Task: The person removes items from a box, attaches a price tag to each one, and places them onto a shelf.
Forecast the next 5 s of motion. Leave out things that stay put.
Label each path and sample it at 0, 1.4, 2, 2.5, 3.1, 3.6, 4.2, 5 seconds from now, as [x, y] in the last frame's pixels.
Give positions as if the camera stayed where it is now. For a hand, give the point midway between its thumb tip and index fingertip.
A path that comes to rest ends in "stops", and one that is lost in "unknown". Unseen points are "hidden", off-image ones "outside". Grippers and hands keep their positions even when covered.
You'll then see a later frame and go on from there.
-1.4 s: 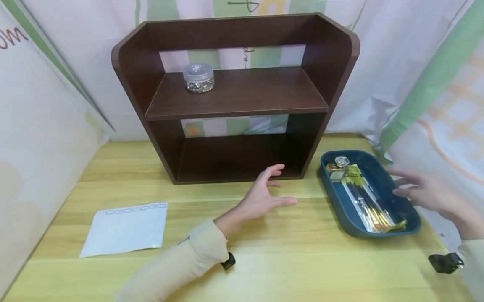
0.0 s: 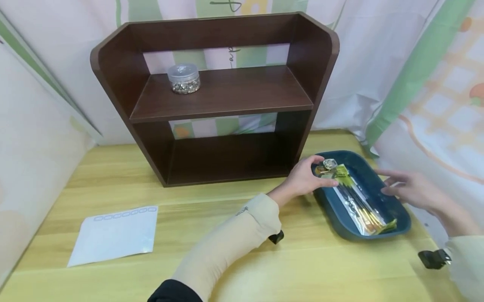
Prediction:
glass perfume bottle: [327, 169] [331, 176] [330, 175] [328, 172] [286, 173] [254, 183] [232, 206] [226, 210]
left hand: [341, 170] [345, 171] [345, 167] [344, 163] [302, 165] [269, 176] [249, 199] [238, 204]

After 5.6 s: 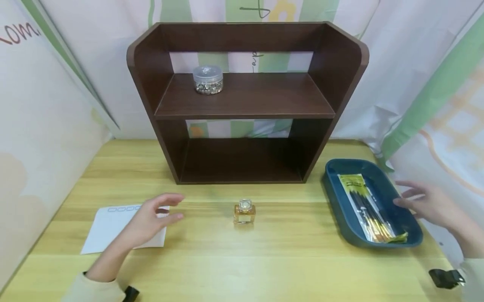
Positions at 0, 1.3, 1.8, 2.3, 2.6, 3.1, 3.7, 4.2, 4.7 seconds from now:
white label sheet: [121, 226] [134, 227] [139, 229] [148, 220] [151, 221] [149, 226] [144, 228] stops
small price tag sticker: [112, 210] [117, 207] [135, 204] [150, 189] [157, 188] [159, 193] [157, 195] stops
left hand: [194, 206] [122, 221] [126, 213] [139, 198] [146, 198] [146, 201] [140, 202] stops
right hand: [406, 191] [249, 166] [205, 177] [178, 183] [169, 185] [164, 187] [159, 190] stops

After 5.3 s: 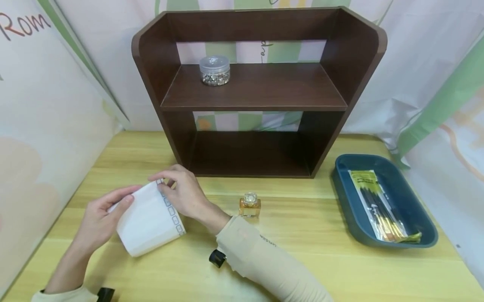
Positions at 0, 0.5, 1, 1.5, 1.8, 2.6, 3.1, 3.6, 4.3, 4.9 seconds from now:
white label sheet: [148, 218] [147, 219] [147, 214] [148, 210] [148, 211] [150, 214] [146, 215] [144, 212] [137, 219] [137, 221]
small price tag sticker: [161, 187] [161, 188] [159, 186] [162, 182] [162, 183] [158, 184] [158, 186] [154, 189] [180, 213] [214, 221]
left hand: [146, 192] [145, 192] [144, 190] [149, 191] [149, 192] [146, 192] [145, 194] [138, 194] [120, 198] [119, 209]
right hand: [164, 183] [165, 185] [168, 182] [165, 180] [165, 180] [164, 181] [167, 183] [170, 188] [194, 213] [228, 222]

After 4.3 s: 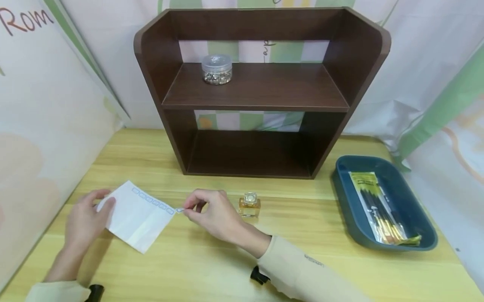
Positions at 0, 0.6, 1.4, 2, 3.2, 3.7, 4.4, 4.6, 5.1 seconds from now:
small price tag sticker: [180, 211] [213, 220] [244, 220] [253, 213] [255, 209] stops
left hand: [121, 195] [120, 205] [174, 192] [236, 200] [256, 204] stops
right hand: [194, 211] [227, 221] [257, 224] [267, 217] [268, 211] [270, 207] [278, 203] [294, 186] [384, 96]

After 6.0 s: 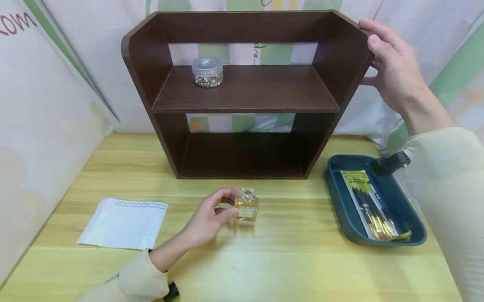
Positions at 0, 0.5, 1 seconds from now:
glass perfume bottle: [247, 206] [247, 179] [268, 132]
small price tag sticker: [251, 210] [252, 183] [274, 136]
left hand: [249, 203] [249, 177] [269, 129]

